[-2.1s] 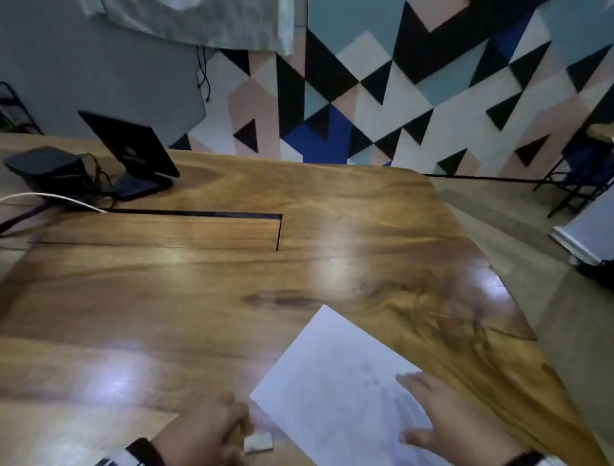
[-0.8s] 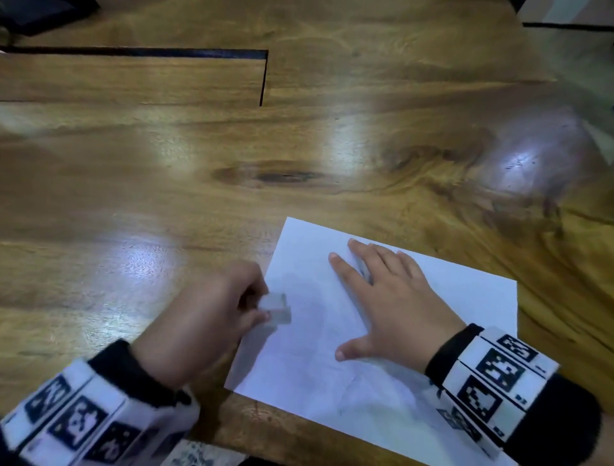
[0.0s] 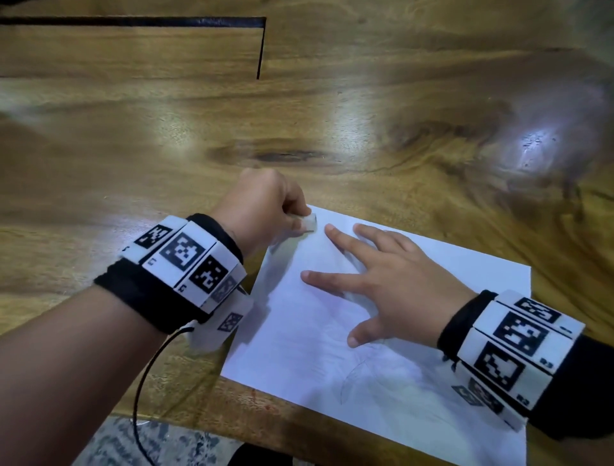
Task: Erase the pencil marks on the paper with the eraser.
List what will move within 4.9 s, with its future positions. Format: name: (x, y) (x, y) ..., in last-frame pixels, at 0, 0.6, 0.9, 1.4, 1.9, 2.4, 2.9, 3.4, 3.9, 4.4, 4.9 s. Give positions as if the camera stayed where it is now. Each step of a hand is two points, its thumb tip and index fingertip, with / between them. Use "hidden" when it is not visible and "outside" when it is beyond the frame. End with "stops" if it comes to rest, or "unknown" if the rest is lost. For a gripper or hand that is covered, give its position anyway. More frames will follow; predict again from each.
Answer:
small white eraser: (307, 223) (303, 243) (307, 258) (309, 220) (292, 257) (286, 258) (302, 213) (304, 228) (314, 244) (314, 273) (315, 239)
left hand: (314, 228)/(309, 217) (306, 243)/(304, 234) (311, 256)/(307, 248) (308, 218)/(306, 215) (296, 258)/(284, 254) (283, 257)/(282, 254) (301, 218)/(299, 207) (303, 226)/(299, 223) (315, 243)/(306, 241) (321, 274)/(308, 269) (313, 237)/(309, 235)
right hand: (339, 339)/(296, 268) (340, 338)/(295, 270) (339, 337)/(296, 270) (338, 338)/(297, 270) (340, 338)/(297, 270) (338, 340)/(298, 267) (335, 305)/(323, 213) (335, 305)/(323, 211) (334, 307)/(324, 211) (335, 306)/(325, 211) (341, 304)/(324, 214)

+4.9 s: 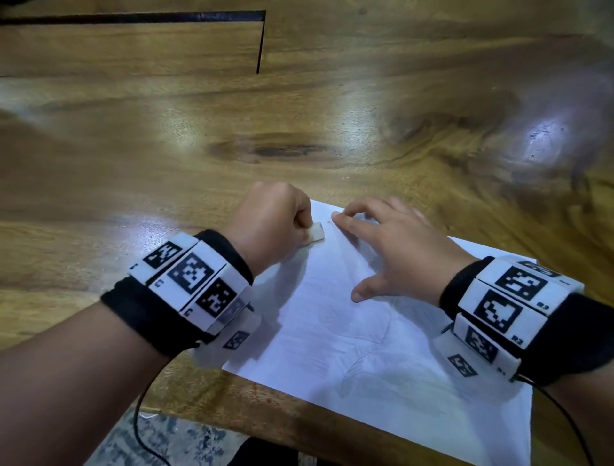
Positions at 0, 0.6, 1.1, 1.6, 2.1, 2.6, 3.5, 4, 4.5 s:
small white eraser: (315, 233) (323, 217) (315, 271) (305, 263) (294, 278) (291, 286) (285, 285) (311, 245) (319, 256)
left hand: (313, 231)/(309, 229) (320, 217)/(320, 215) (306, 262)/(308, 264) (299, 257)/(301, 255) (294, 279)/(291, 273) (296, 288)/(289, 281) (286, 288)/(270, 288) (305, 240)/(306, 239) (318, 255)/(314, 250)
right hand: (342, 298)/(324, 208) (343, 298)/(329, 209) (343, 298)/(327, 209) (343, 296)/(328, 207) (335, 310)/(331, 209) (334, 310)/(322, 214) (359, 285)/(326, 216) (369, 271)/(324, 220) (369, 271)/(321, 218)

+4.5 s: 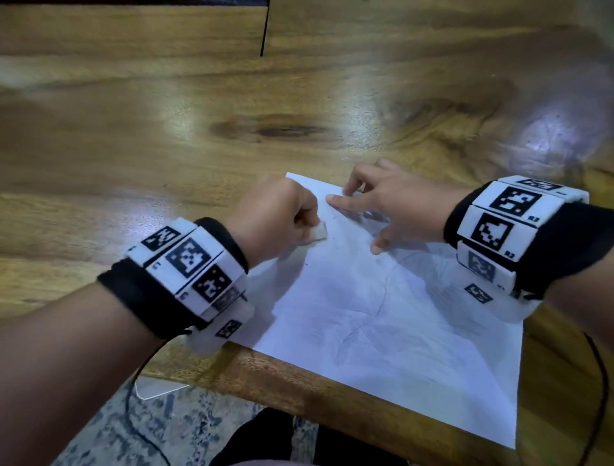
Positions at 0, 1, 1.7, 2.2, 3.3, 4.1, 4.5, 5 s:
small white eraser: (318, 232) (309, 279) (321, 254) (314, 282) (289, 279) (296, 233) (312, 254) (317, 266)
left hand: (317, 230)/(313, 226) (314, 281)/(308, 273) (319, 254)/(316, 251) (316, 280)/(312, 272) (301, 281)/(277, 286) (294, 231)/(289, 228) (318, 260)/(303, 257) (327, 270)/(305, 267)

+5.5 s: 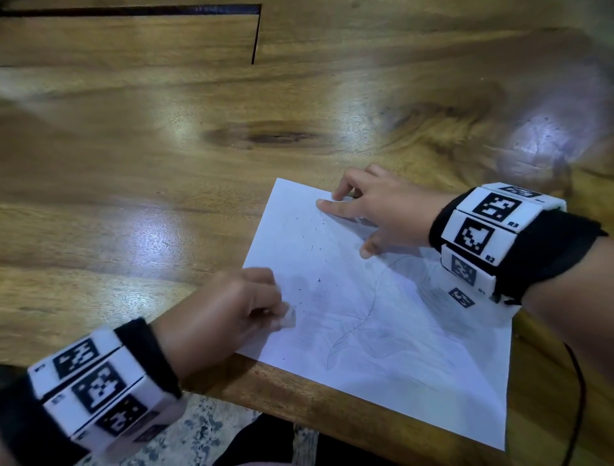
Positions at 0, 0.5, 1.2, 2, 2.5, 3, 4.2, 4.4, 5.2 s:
small white eraser: (286, 318) (277, 345) (304, 305) (286, 291) (286, 293) (302, 268) (319, 239) (320, 238) (332, 233)
left hand: (294, 319)/(277, 324) (283, 345)/(268, 349) (314, 311)/(295, 308) (291, 294)/(276, 299) (291, 293)/(273, 299) (295, 262)/(296, 263) (312, 234)/(312, 231) (318, 237)/(319, 230) (334, 230)/(325, 229)
right hand: (356, 250)/(311, 199) (355, 249)/(311, 199) (355, 252)/(312, 200) (356, 250)/(311, 199) (354, 249)/(311, 198) (370, 251)/(340, 201) (380, 251)/(324, 204) (388, 246)/(321, 201) (385, 246)/(319, 195)

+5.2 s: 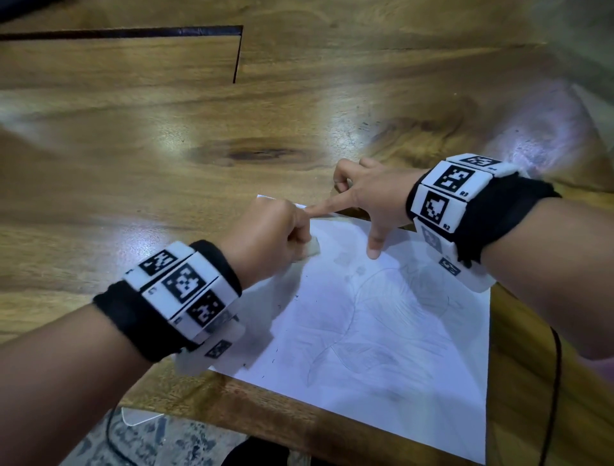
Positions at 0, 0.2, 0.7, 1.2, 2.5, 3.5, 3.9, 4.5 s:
small white eraser: (310, 248) (311, 230) (323, 251) (327, 267) (307, 306) (318, 244) (315, 281) (317, 269)
left hand: (312, 245)/(303, 244) (310, 233)/(308, 230) (324, 247)/(318, 248) (325, 265)/(321, 264) (304, 301)/(299, 298) (315, 242)/(315, 240) (309, 279)/(311, 278) (317, 270)/(310, 270)

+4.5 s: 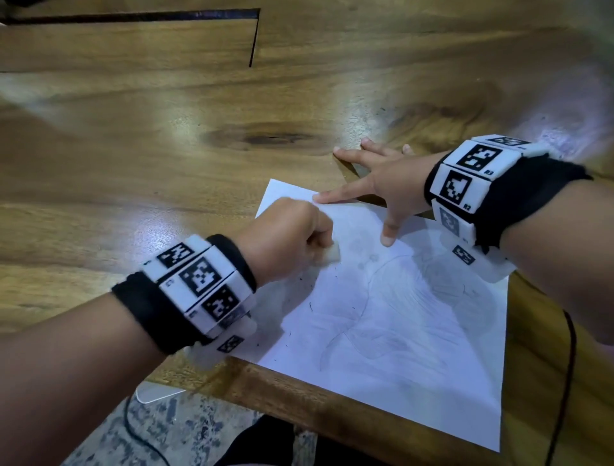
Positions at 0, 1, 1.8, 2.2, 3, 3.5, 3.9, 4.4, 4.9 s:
small white eraser: (330, 254) (311, 274) (321, 284) (320, 312) (348, 275) (359, 283) (359, 277) (360, 237) (358, 248)
left hand: (330, 255)/(323, 254) (311, 274)/(306, 271) (315, 279)/(311, 282) (323, 308)/(317, 301) (347, 274)/(342, 270) (350, 270)/(350, 274) (353, 269)/(353, 271) (353, 237)/(352, 238) (352, 247)/(346, 246)

